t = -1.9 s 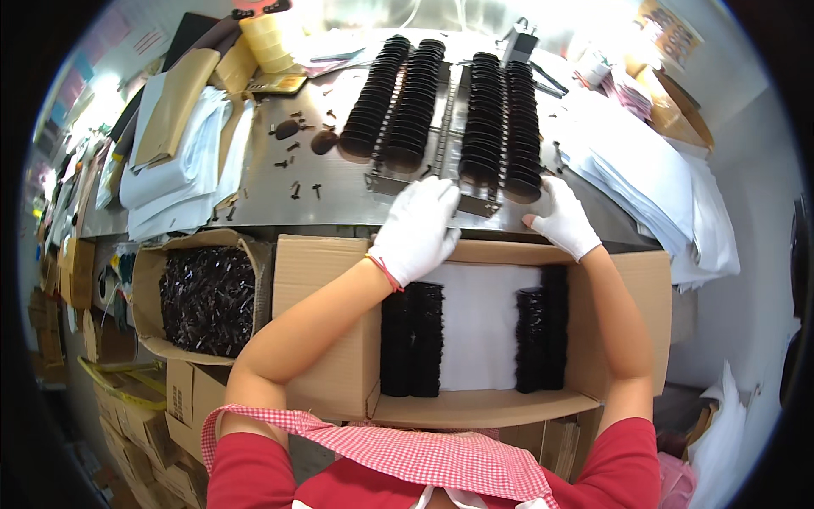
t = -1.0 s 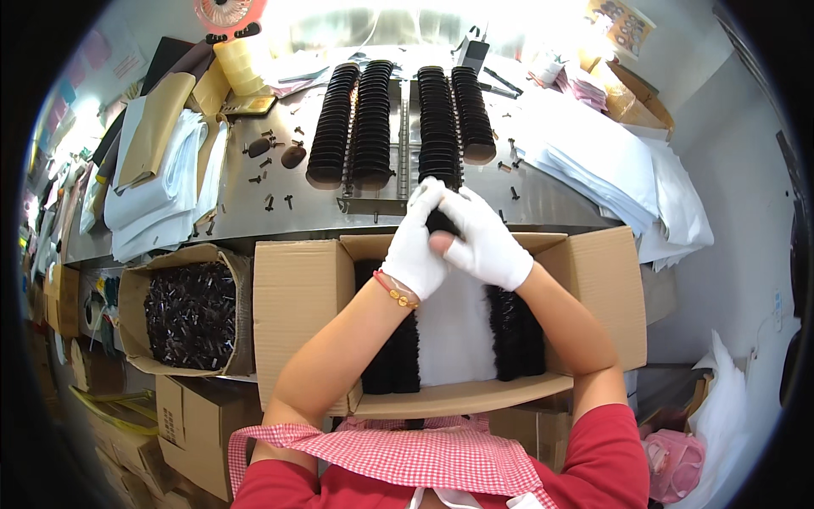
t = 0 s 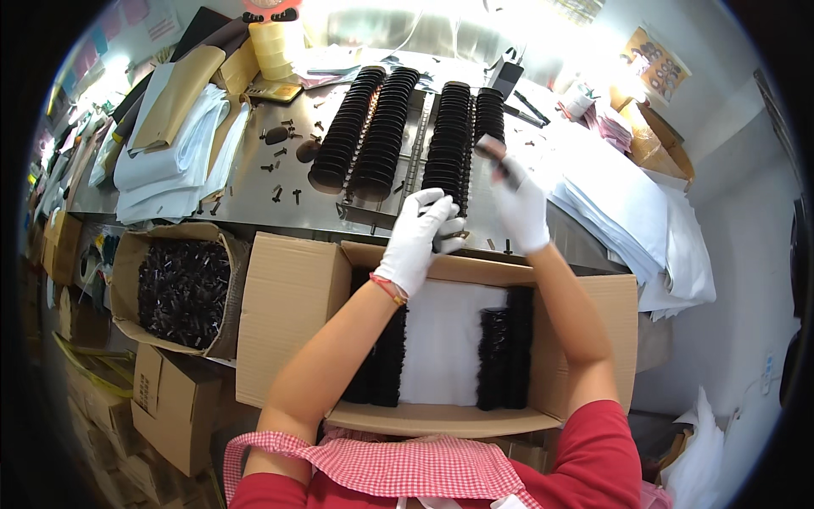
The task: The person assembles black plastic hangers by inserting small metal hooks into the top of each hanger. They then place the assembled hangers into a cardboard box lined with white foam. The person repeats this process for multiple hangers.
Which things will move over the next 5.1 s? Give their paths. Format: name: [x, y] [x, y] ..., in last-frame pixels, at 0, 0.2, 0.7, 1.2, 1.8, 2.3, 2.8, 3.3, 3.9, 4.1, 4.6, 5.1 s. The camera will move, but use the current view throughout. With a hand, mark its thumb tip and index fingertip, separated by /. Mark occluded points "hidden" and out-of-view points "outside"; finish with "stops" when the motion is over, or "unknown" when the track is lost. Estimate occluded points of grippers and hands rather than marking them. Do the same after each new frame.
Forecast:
stack of dark lenses: [444, 229] [440, 248] [431, 228] [441, 241] [438, 230] [432, 225] [430, 223] [444, 230] [489, 322] [494, 350] [480, 331] [480, 331]
left hand: [437, 204]/[444, 202] [436, 209]/[436, 206] [439, 237]/[439, 229] [430, 203]/[429, 196] [448, 238]/[445, 232] [454, 221]/[449, 212] [447, 232]/[442, 217] [449, 247]/[452, 230] [473, 298]/[483, 292] [481, 345]/[484, 347] [461, 357]/[467, 358] [352, 231]/[338, 215]
right hand: [483, 177]/[475, 151] [456, 213]/[457, 183] [467, 148]/[465, 127] [439, 235]/[427, 199] [464, 123]/[458, 100] [494, 113]/[486, 94] [483, 111]/[500, 98] [482, 94]/[478, 80] [478, 341]/[484, 299] [505, 351]/[503, 325] [477, 304]/[490, 292] [448, 291]/[460, 263]

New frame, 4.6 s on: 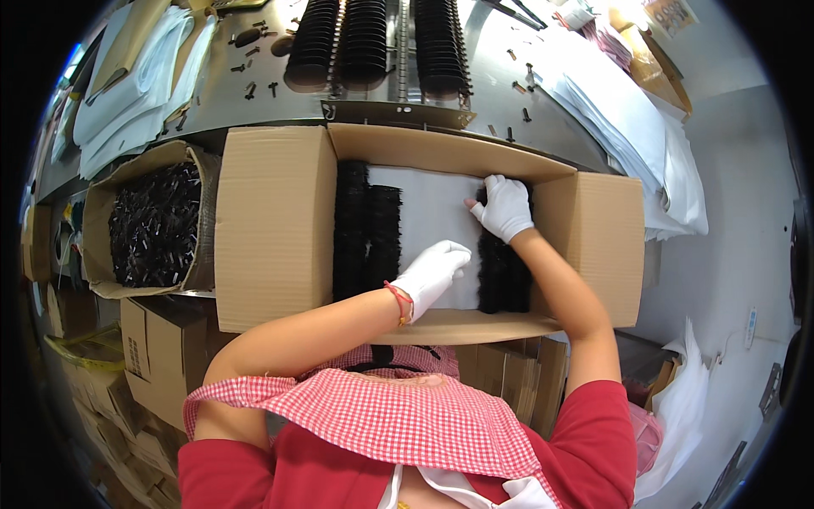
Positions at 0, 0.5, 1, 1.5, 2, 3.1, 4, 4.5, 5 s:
stack of dark lenses: [364, 41] [364, 41] [361, 38] [331, 101] [391, 106] [393, 104] [393, 56] [390, 81] [395, 128]
single dark oval lens: hidden hidden hidden hidden hidden hidden [256, 40] [256, 40] [338, 74]
left hand: [469, 253]/[473, 256] [344, 115]/[327, 101] [358, 104]/[355, 101] [330, 82]/[327, 81] [393, 115]/[395, 105] [398, 114]/[399, 112] [384, 38]/[378, 40] [344, 57]/[381, 59] [373, 82]/[401, 86]
right hand: [478, 201]/[491, 189] [451, 181]/[464, 151] [375, 78]/[369, 40] [361, 103]/[341, 75] [369, 41]/[374, 10] [372, 10]/outside [419, 66]/[406, 43] [412, 88]/[403, 49] [380, 65]/[389, 61]

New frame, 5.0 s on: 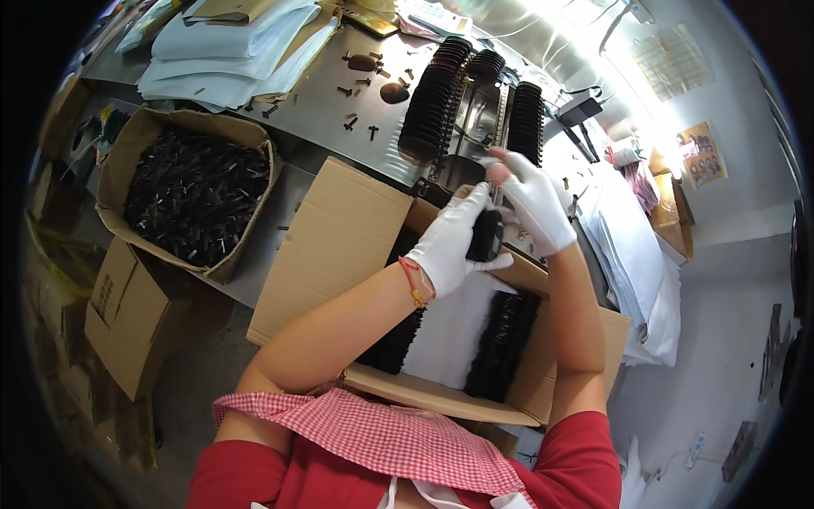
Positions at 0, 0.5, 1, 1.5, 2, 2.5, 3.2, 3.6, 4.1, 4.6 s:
stack of dark lenses: [485, 235] [469, 202] [472, 200] [474, 198] [476, 196] [503, 302] [516, 295] [510, 294] [513, 297] [518, 300]
single dark oval lens: [464, 172] [404, 130] [366, 107] stops
left hand: [474, 183]/[492, 195] [487, 210]/[480, 205] [468, 217]/[471, 213] [474, 215]/[475, 213] [486, 201]/[483, 194] [493, 272]/[505, 273] [496, 301]/[498, 279] [508, 305]/[497, 277] [505, 292]/[494, 279] [515, 284]/[500, 278]
right hand: [486, 171]/[486, 164] [389, 81]/[395, 67] [478, 70]/[481, 56] [459, 69]/[471, 60] [497, 52]/[498, 40] [490, 313]/[507, 289] [520, 303]/[531, 287] [516, 303]/[528, 288] [529, 302]/[534, 291] [565, 325]/[573, 319]

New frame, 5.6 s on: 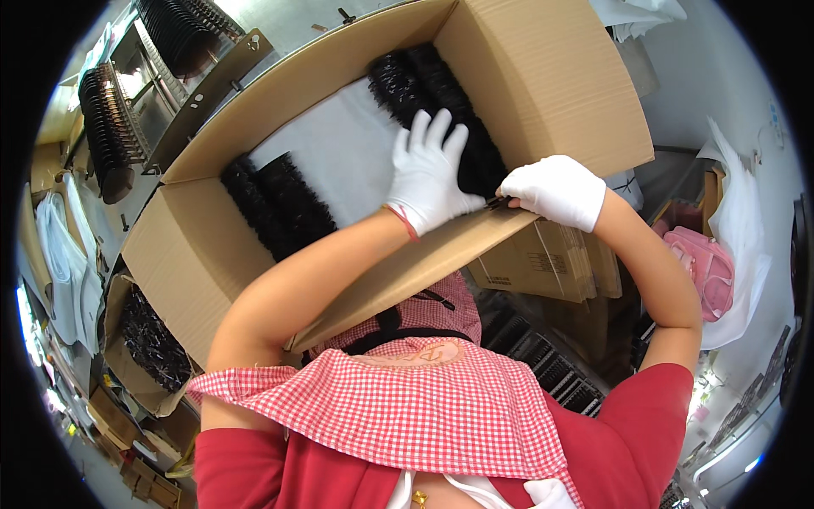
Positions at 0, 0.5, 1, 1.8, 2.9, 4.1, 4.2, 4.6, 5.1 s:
stack of dark lenses: [104, 131] [104, 131] [104, 131] [104, 131] [131, 165] [151, 110] [137, 127] [173, 127] [173, 114]
left hand: [473, 188]/[457, 122] [454, 204]/[467, 146] [459, 223]/[448, 225] [366, 180]/[363, 167] [138, 183]/[135, 173] [105, 152]/[106, 150] [117, 159]/[117, 150] [112, 115]/[95, 106] [108, 111]/[107, 105]
right hand: [514, 203]/[514, 198] [485, 214]/[478, 204] [479, 217]/[484, 196] [486, 206]/[502, 187] [153, 206]/[110, 149] [141, 153]/[123, 100] [131, 167]/[104, 107] [174, 145]/[151, 124] [170, 131]/[147, 108]

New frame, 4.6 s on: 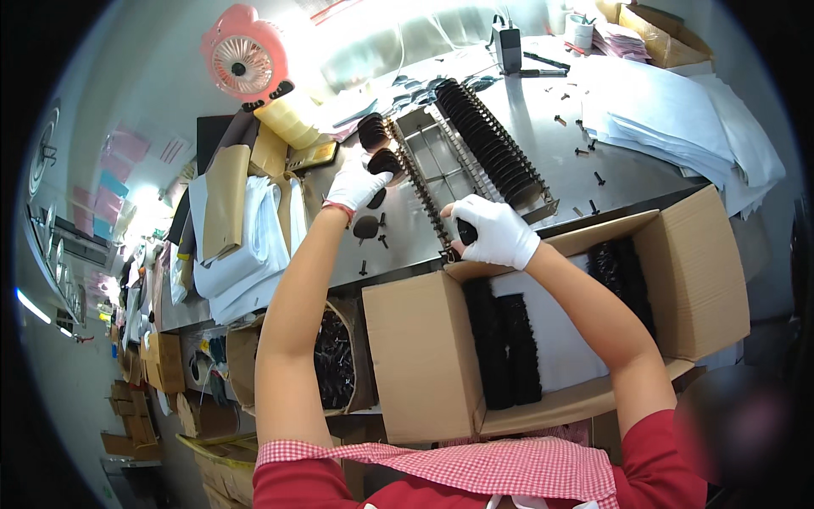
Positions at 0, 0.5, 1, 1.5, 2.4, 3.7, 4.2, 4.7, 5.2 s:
stack of dark lenses: [467, 230] [469, 221] [475, 216] [472, 233] [543, 374] [510, 310] [501, 289] stops
left hand: [391, 174]/[370, 152] [382, 166]/[379, 159] [404, 163]/[390, 146] [391, 135]/[384, 121] [550, 393]/[553, 375] [527, 283]/[520, 272] [518, 191]/[482, 155] [521, 188]/[486, 153] [526, 190]/[488, 161]
right hand: [460, 243]/[450, 216] [460, 231]/[448, 201] [463, 229]/[457, 195] [464, 250]/[450, 212] [545, 386]/[538, 362] [618, 461]/[608, 477] [546, 501]/[532, 507] [550, 498]/[536, 505] [623, 384]/[606, 400]

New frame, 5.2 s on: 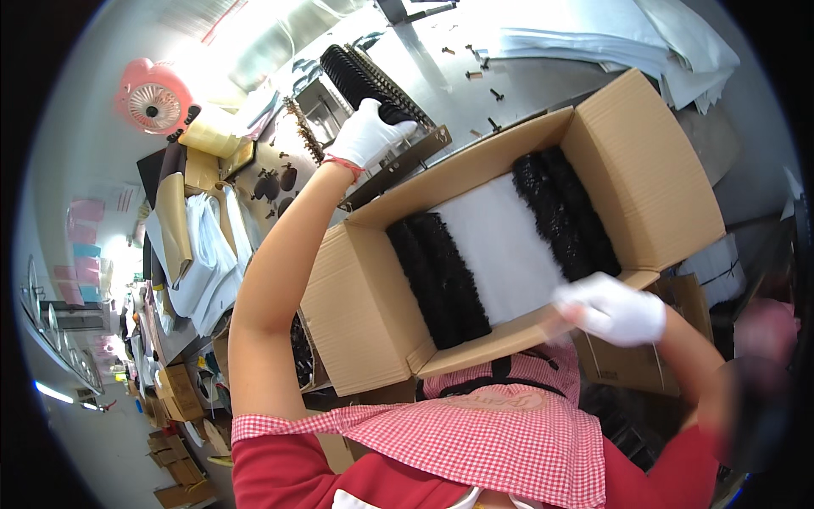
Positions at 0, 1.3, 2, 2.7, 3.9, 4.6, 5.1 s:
stack of dark lenses: [366, 92] [393, 153] [389, 159] [380, 127] [374, 141] [375, 125] [429, 212]
left hand: [415, 127]/[377, 111] [367, 110]/[331, 87] [401, 106]/[378, 105] [356, 109]/[353, 100] [342, 92]/[336, 91] [327, 68]/[320, 56] [468, 221]/[437, 181]
right hand: [559, 312]/[551, 331] [395, 165]/[382, 141] [400, 172]/[382, 155] [368, 146]/[369, 114] [373, 156]/[367, 127] [363, 134]/[370, 104] [430, 240]/[402, 192]

